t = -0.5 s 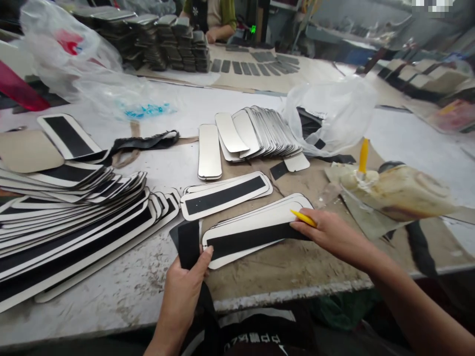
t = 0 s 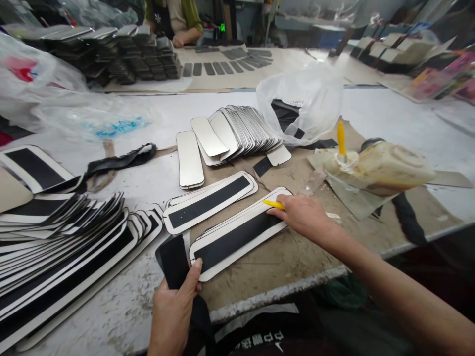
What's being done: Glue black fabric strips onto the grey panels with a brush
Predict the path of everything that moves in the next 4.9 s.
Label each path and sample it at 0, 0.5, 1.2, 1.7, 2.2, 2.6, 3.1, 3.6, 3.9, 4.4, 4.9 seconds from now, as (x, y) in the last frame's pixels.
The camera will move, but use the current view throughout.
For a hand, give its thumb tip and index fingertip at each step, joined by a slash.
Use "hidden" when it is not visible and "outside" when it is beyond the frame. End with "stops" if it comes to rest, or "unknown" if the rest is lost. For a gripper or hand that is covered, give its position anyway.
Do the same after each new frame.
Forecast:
yellow-handled glue brush: (277, 206) (275, 204) (299, 203) (313, 219) (316, 227) (315, 225) (311, 226) (307, 227) (305, 226) (311, 225) hidden
bunch of black fabric strips: (174, 262) (177, 262) (173, 268) (154, 288) (150, 293) (158, 288) (153, 292) (156, 292) (156, 291) stops
grey panel: (239, 235) (239, 235) (243, 239) (244, 255) (245, 260) (248, 256) (237, 263) (240, 263) (240, 263) (239, 263) (243, 257)
black fabric strip: (237, 237) (238, 237) (244, 238) (244, 252) (244, 257) (248, 253) (237, 261) (240, 260) (241, 260) (239, 260) (243, 256)
left hand: (201, 261)/(193, 269) (203, 260)/(194, 269) (197, 268)/(191, 279) (182, 284)/(184, 278) (169, 286)/(181, 272) (182, 280)/(186, 261) (190, 281)/(189, 270) (194, 280)/(190, 272) (194, 279)/(192, 275) (192, 279)/(188, 277) (178, 277)/(192, 270)
right hand: (271, 210)/(281, 208) (270, 208)/(282, 205) (288, 204)/(291, 211) (288, 220)/(301, 229) (290, 227)/(304, 237) (288, 225)/(299, 235) (286, 227)/(301, 238) (288, 231)/(298, 241) (285, 230)/(295, 240) (288, 227)/(299, 241) unknown

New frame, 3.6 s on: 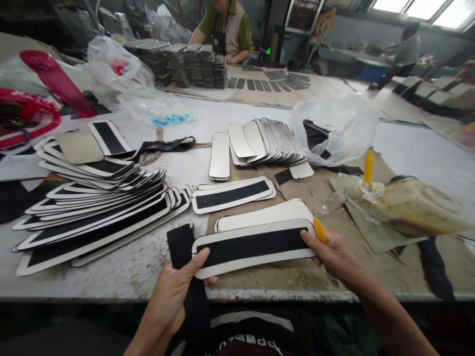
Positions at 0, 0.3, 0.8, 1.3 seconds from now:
left hand: (213, 249)/(208, 245) (213, 248)/(209, 248) (212, 248)/(205, 248) (202, 243)/(210, 244)

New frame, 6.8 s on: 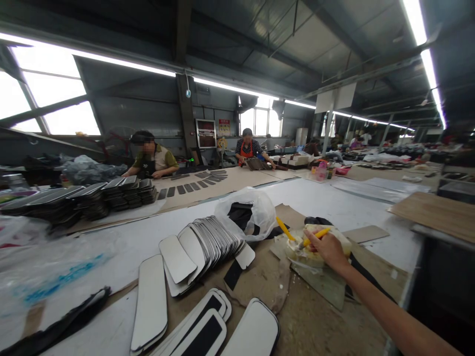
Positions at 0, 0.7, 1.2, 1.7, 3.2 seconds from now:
yellow-handled glue brush: (316, 236) (308, 256) outside outside outside
right hand: (304, 229)/(307, 239) (301, 258)/(302, 261) outside outside outside

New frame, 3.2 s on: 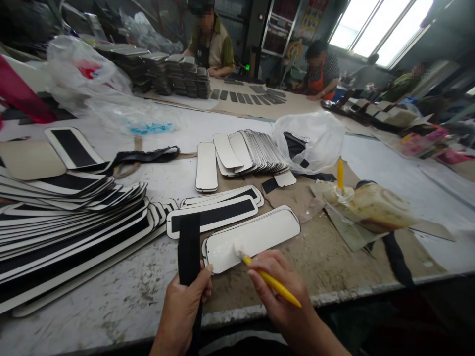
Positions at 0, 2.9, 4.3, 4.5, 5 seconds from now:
yellow-handled glue brush: (266, 277) (306, 231) (294, 222) (287, 218) (281, 217)
bunch of black fabric strips: (189, 252) hidden (195, 240) stops
black fabric strip: hidden (295, 251) (251, 241) stops
right hand: (260, 271)/(252, 268) (284, 232)/(289, 242) (283, 227)/(287, 231) (283, 222)/(287, 222) (279, 222)/(284, 220)

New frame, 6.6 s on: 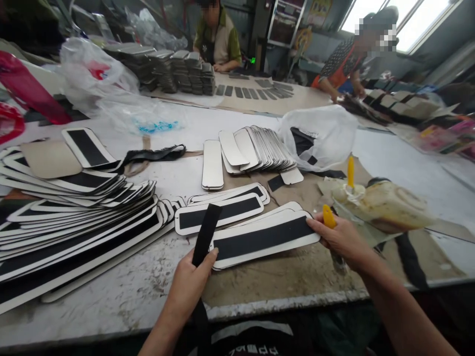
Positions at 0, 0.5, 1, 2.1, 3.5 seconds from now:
yellow-handled glue brush: (331, 227) (316, 227) (320, 232) (333, 241) (324, 243)
bunch of black fabric strips: (206, 236) (207, 242) (212, 259) (189, 244) (179, 246)
grey panel: (264, 238) (261, 239) (261, 245) (270, 249) (258, 255)
black fabric strip: (264, 238) (261, 239) (262, 245) (270, 248) (256, 254)
left hand: (219, 248)/(211, 262) (217, 253)/(211, 243) (219, 259)/(207, 239) (213, 256)/(205, 254) (187, 259)/(190, 249)
right hand: (309, 219)/(314, 228) (308, 225)/(305, 220) (311, 228)/(303, 225) (310, 232)/(308, 236) (299, 238)/(304, 243)

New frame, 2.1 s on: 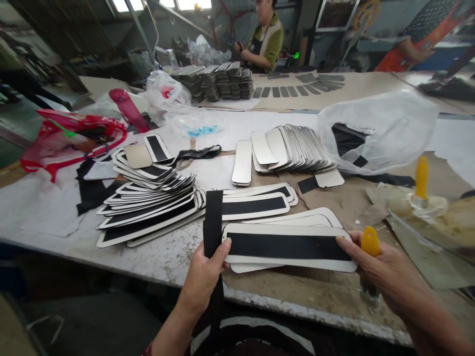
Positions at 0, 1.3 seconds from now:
yellow-handled glue brush: (370, 255) (351, 253)
grey panel: (288, 247) (273, 249)
black fabric strip: (287, 246) (271, 248)
left hand: (231, 240)/(225, 238) (210, 237)/(214, 232)
right hand: (338, 239)/(338, 245) (319, 240)/(328, 249)

